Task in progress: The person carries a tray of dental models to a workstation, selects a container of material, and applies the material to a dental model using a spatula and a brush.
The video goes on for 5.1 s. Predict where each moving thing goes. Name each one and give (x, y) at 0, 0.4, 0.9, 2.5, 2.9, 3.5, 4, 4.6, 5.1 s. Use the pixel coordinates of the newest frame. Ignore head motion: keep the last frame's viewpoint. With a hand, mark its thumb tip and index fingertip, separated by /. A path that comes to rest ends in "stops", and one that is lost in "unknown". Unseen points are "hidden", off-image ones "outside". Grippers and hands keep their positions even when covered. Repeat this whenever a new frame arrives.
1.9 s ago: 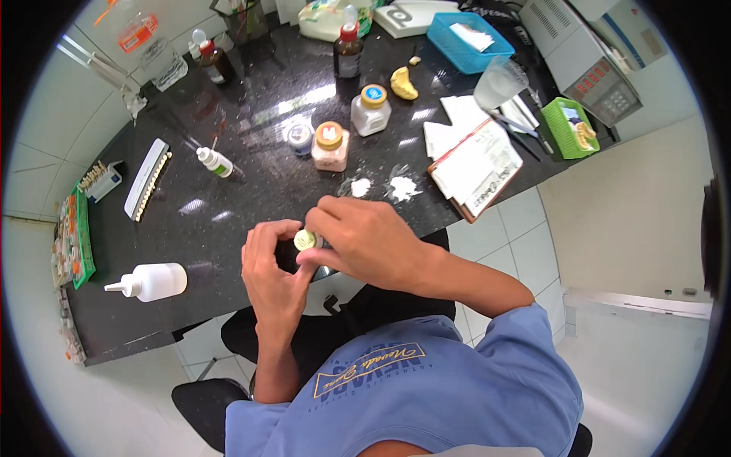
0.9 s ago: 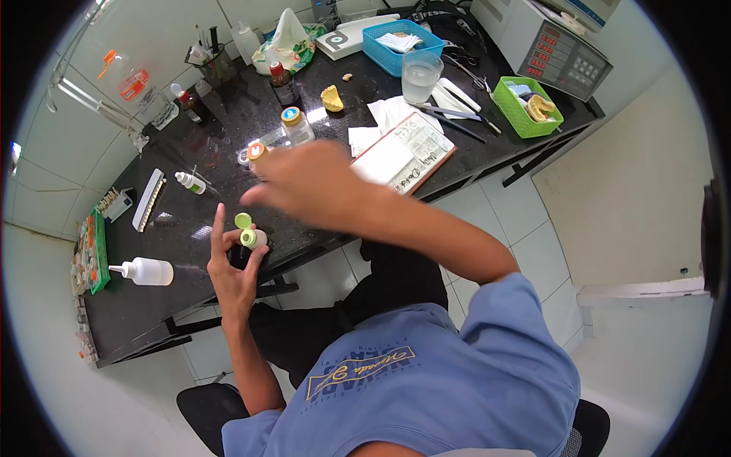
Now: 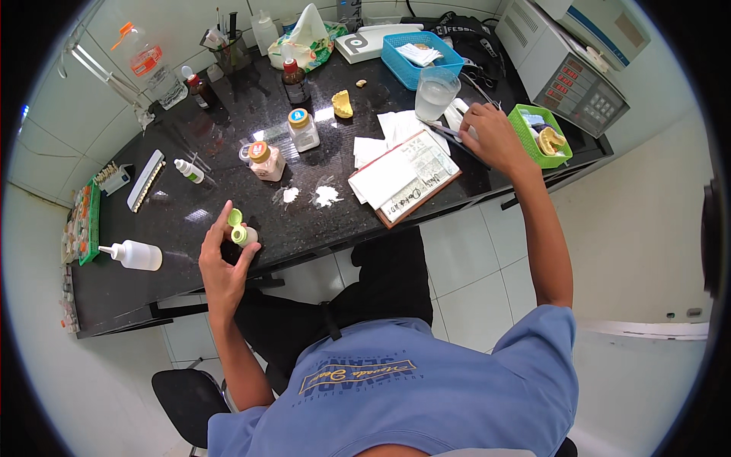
purple mixing spatula: (449, 133) (482, 122) (451, 77) (564, 248) (424, 291) (412, 308) (378, 279) (266, 217) (263, 222)
left hand: (260, 247)/(228, 203) (263, 247)/(231, 201) (263, 246)/(229, 201) (265, 240)/(227, 196) (269, 240)/(216, 195) (307, 290)/(280, 266) (311, 337)/(306, 336) (261, 243)/(243, 228) (263, 245)/(241, 231)
right hand: (464, 134)/(469, 130) (494, 130)/(498, 126) (453, 72)/(460, 66) (579, 234)/(578, 237) (432, 284)/(437, 284) (432, 308)/(431, 312) (406, 265)/(394, 264) (296, 212)/(274, 207) (290, 216)/(272, 212)

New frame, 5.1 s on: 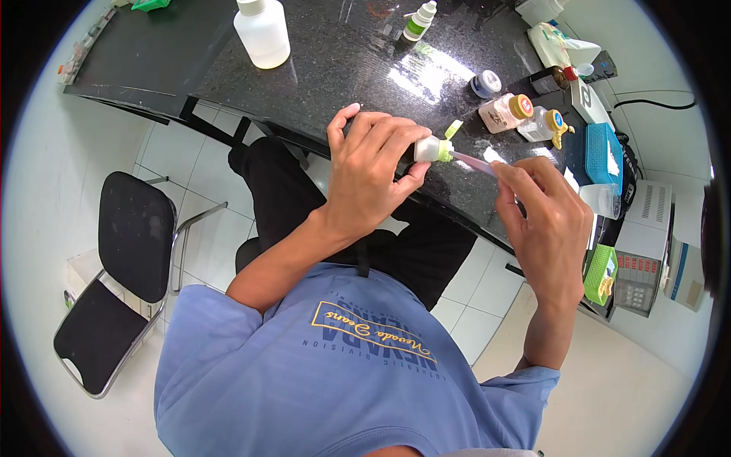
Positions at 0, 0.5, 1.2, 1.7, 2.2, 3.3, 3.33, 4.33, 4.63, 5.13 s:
small jar with green flip cap: (432, 150) (430, 149) (433, 154) (432, 154) (440, 161) (398, 131) (398, 131) (411, 115) stops
purple mixing spatula: (482, 167) (479, 164) (466, 166) (477, 176) (475, 178) (464, 190) (462, 189) (488, 199) (495, 206) (505, 215)
white squeeze bottle with nozzle: (263, 33) (263, 33) (263, 33) (263, 33) (263, 33) (263, 33) (263, 33) (263, 33) (263, 33) (269, 55)
left hand: (419, 163)/(425, 135) (415, 160)/(422, 134) (418, 165)/(425, 141) (420, 166)/(425, 141) (423, 171)/(433, 148) (394, 149)/(389, 121) (395, 149)/(389, 120) (406, 133)/(441, 101) (375, 101)/(336, 40) (296, 75)/(260, 31)
right hand: (504, 189)/(503, 173) (503, 183)/(502, 169) (473, 179)/(470, 165) (485, 189)/(483, 170) (477, 189)/(474, 171) (471, 203)/(472, 186) (471, 203)/(472, 187) (494, 205)/(495, 193) (499, 213)/(502, 201) (506, 222)/(511, 210)

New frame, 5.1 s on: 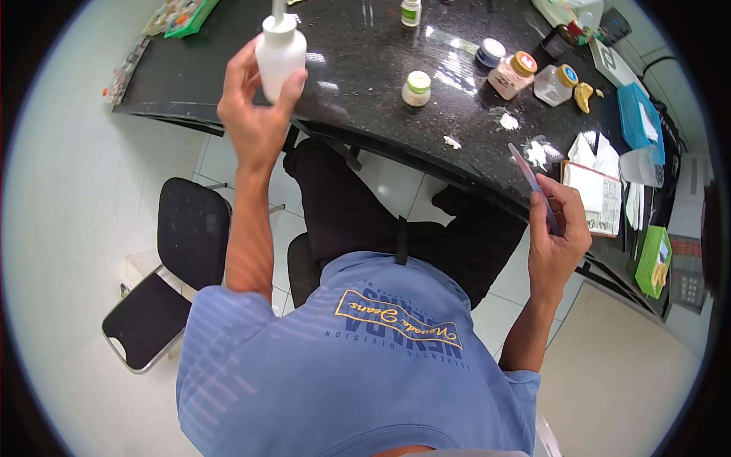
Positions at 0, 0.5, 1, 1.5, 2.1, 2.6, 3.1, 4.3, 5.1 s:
small jar with green flip cap: (417, 88) (417, 88) (417, 88) (417, 88) (417, 88) (417, 88) (417, 88) (415, 89) (430, 132)
purple mixing spatula: (533, 184) (546, 195) (550, 198) (492, 181) (475, 177) (486, 165) (472, 159) (478, 163) (518, 166)
white squeeze bottle with nozzle: (280, 59) (369, 168) (377, 171) (305, 93) (298, 49) (292, 44) stops
left hand: (306, 72)/(269, 42) (368, 191)/(381, 137) (373, 193)/(392, 137) (324, 108)/(288, 69) (317, 56)/(283, 36) (311, 57)/(275, 37) (383, 97)/(374, 59) (419, 104)/(411, 78) (435, 152)/(434, 115)
right hand: (536, 193)/(538, 177) (548, 204)/(551, 189) (551, 206)/(555, 192) (500, 196)/(497, 171) (485, 199)/(481, 171) (500, 183)/(491, 155) (498, 177)/(484, 152) (491, 195)/(486, 164) (489, 175)/(501, 147)

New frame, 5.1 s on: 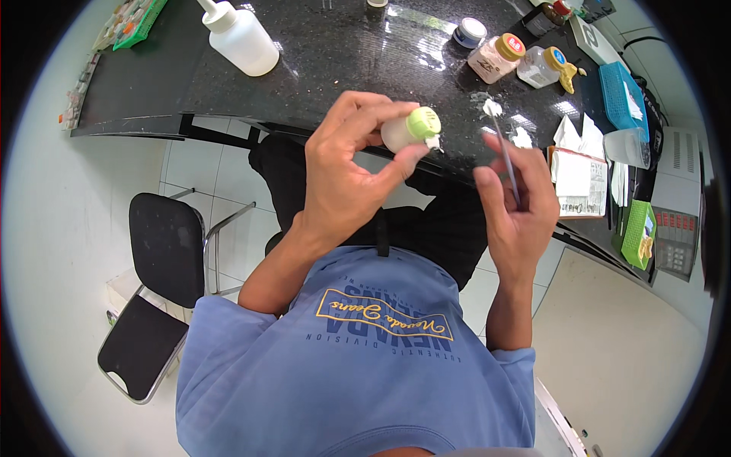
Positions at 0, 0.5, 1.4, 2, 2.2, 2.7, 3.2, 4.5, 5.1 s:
small jar with green flip cap: (409, 129) (430, 159) (420, 166) (378, 129) (375, 129) (399, 141) (416, 150) (364, 92) (362, 86)
purple mixing spatula: (506, 160) (460, 146) (463, 179) (484, 165) (462, 157) (465, 167) (478, 170) (452, 163) (459, 161)
left hand: (414, 149)/(412, 108) (433, 177)/(438, 140) (415, 187)/(432, 148) (385, 150)/(382, 111) (382, 147)/(377, 112) (397, 159)/(404, 120) (415, 169)/(426, 127) (380, 100)/(350, 49) (374, 94)/(363, 71)
right hand: (475, 170)/(487, 140) (451, 158)/(455, 129) (483, 194)/(479, 176) (488, 178)/(491, 161) (478, 177)/(477, 163) (484, 177)/(481, 159) (484, 176)/(479, 159) (468, 189)/(464, 168) (477, 188)/(473, 166)

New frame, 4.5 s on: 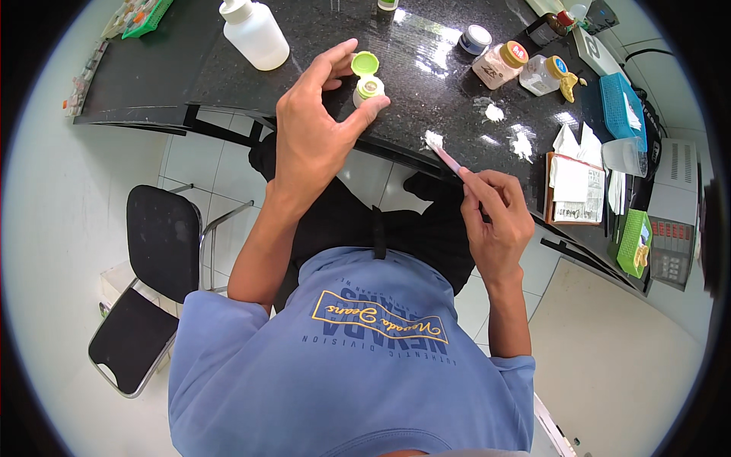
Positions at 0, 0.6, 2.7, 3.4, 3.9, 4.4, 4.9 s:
purple mixing spatula: (452, 165) (461, 162) (468, 185) (470, 183) (484, 185) (466, 180) (464, 149)
left hand: (384, 99)/(357, 49) (379, 93)/(369, 70) unknown
right hand: (467, 191)/(464, 168) (476, 190)/(473, 167) (475, 204)/(473, 182) (480, 197)/(478, 178) (488, 198)/(488, 178) (471, 196)/(467, 173) (476, 162)/(477, 144)

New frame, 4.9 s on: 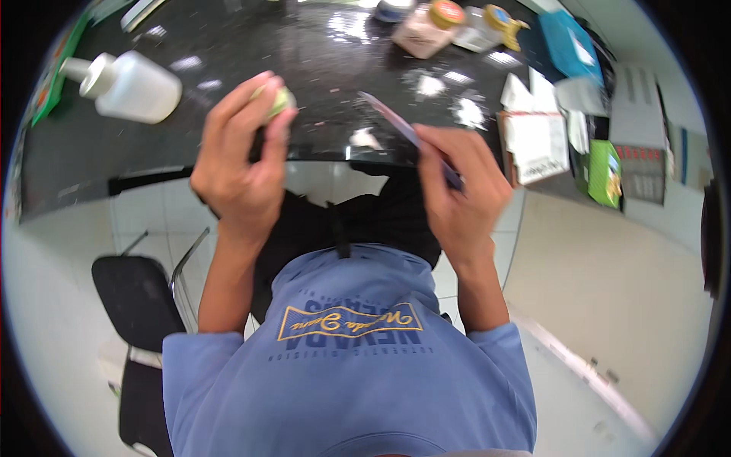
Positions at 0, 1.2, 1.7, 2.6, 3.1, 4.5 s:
small jar with green flip cap: (278, 103) (278, 92) (259, 75) (310, 81) stops
purple mixing spatula: (405, 131) (418, 90) stops
folded rectangular white tissue: (530, 142) (365, 135) (557, 92) (535, 118) stops
narrow white tissue: (584, 131) (584, 131) (584, 131) (584, 131) (584, 131) (609, 138)
thin dark-handled brush: hidden hidden hidden (589, 147) (589, 147) (649, 158)
left hand: (285, 106)/(278, 82) (291, 100)/(280, 78) (272, 80)/(253, 53) (499, 398)/(517, 382) (581, 351)/(604, 344) (272, 206)/(294, 228)
right hand: (423, 146)/(421, 128) (378, 165)/(362, 132) (570, 119)/(575, 87) (584, 158)/(588, 154) (581, 155)/(590, 148) (645, 132)/(632, 114)

